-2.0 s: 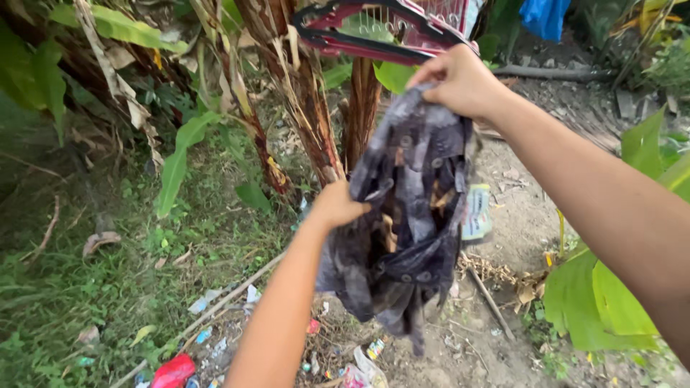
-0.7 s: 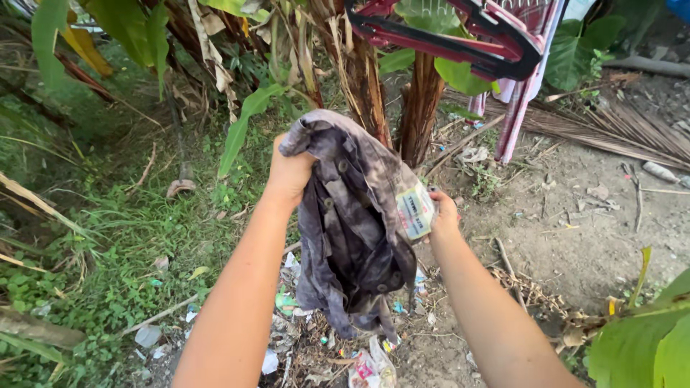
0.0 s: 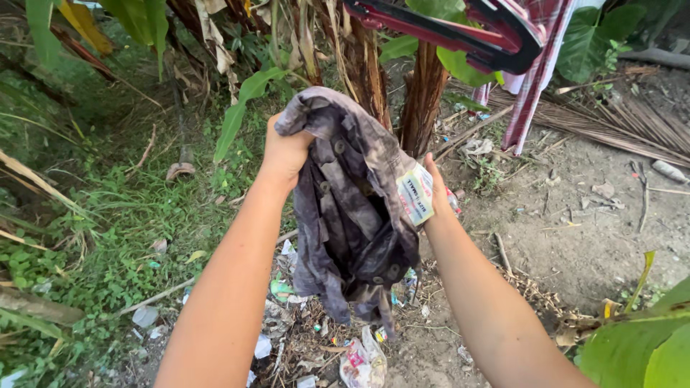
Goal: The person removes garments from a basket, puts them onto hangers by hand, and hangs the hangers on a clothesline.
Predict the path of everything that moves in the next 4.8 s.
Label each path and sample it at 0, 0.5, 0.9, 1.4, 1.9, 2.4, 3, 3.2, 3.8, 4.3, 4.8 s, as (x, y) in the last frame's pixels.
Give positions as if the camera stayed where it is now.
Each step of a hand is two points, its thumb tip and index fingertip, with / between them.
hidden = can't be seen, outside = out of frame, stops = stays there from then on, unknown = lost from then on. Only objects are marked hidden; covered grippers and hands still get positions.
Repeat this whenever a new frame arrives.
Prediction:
grey-brown camouflage garment: (350, 205) (353, 208) (350, 179) (367, 186) (361, 177) (361, 185) (344, 207) (331, 210) (303, 216) (306, 217) (340, 223)
black plastic hanger: (453, 30) (453, 30) (453, 30) (453, 30) (453, 30) (453, 30) (380, 25) (374, 5) outside (295, 148) (249, 167)
left hand: (321, 128)/(325, 113) (325, 132)/(327, 117) (309, 80)/(305, 82) (305, 55)/(298, 63) (285, 36)/(266, 47) (301, 48)/(298, 56) (312, 63)/(311, 78) (303, 65)/(303, 68) (300, 90)/(305, 92) (301, 87)/(304, 89) (333, 113)/(353, 97)
right hand: (429, 152)/(395, 155) (437, 162)/(414, 168) (449, 151)/(442, 163) (413, 223)/(393, 221) (390, 248)/(383, 246) (426, 243)/(426, 216) (420, 7)/outside outside outside (396, 125)/(399, 137) (367, 154)/(370, 169)

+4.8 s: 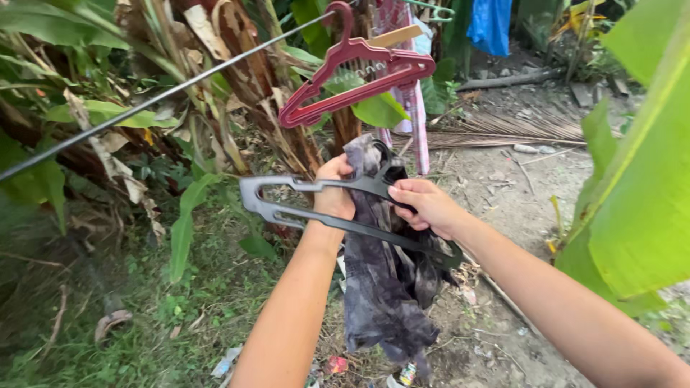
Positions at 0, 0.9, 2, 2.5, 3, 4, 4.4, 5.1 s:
grey-brown camouflage garment: (388, 259) (490, 256) (454, 233) (466, 262) (434, 255) outside outside hidden
black plastic hanger: (354, 210) (471, 201) (514, 163) (522, 161) (513, 149) (287, 387) hidden hidden
left hand: (350, 167)/(363, 149) (402, 107)/(445, 124) (428, 193)/(416, 171) (456, 186)/(433, 178) (425, 162)/(402, 154) outside unknown
right hand: (393, 189)/(401, 200) (442, 187)/(451, 193) (477, 159)/(478, 160) (457, 174)/(458, 175) (451, 218)/(453, 205) (315, 315)/(270, 296) unknown

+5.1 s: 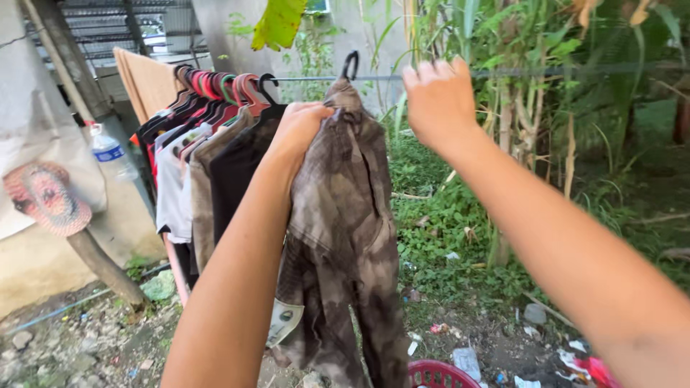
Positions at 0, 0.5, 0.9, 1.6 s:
grey-brown camouflage garment: (340, 237) (341, 248) (364, 222) (303, 227)
black plastic hanger: (345, 113) (327, 133) (343, 113) hidden
left hand: (329, 113)/(333, 120) (314, 128)/(319, 131) (339, 126)/(334, 85) (267, 139)/(263, 122)
right hand: (415, 91)/(409, 72) (420, 94)/(407, 71) (411, 198)/(387, 158) (434, 310)/(422, 270)

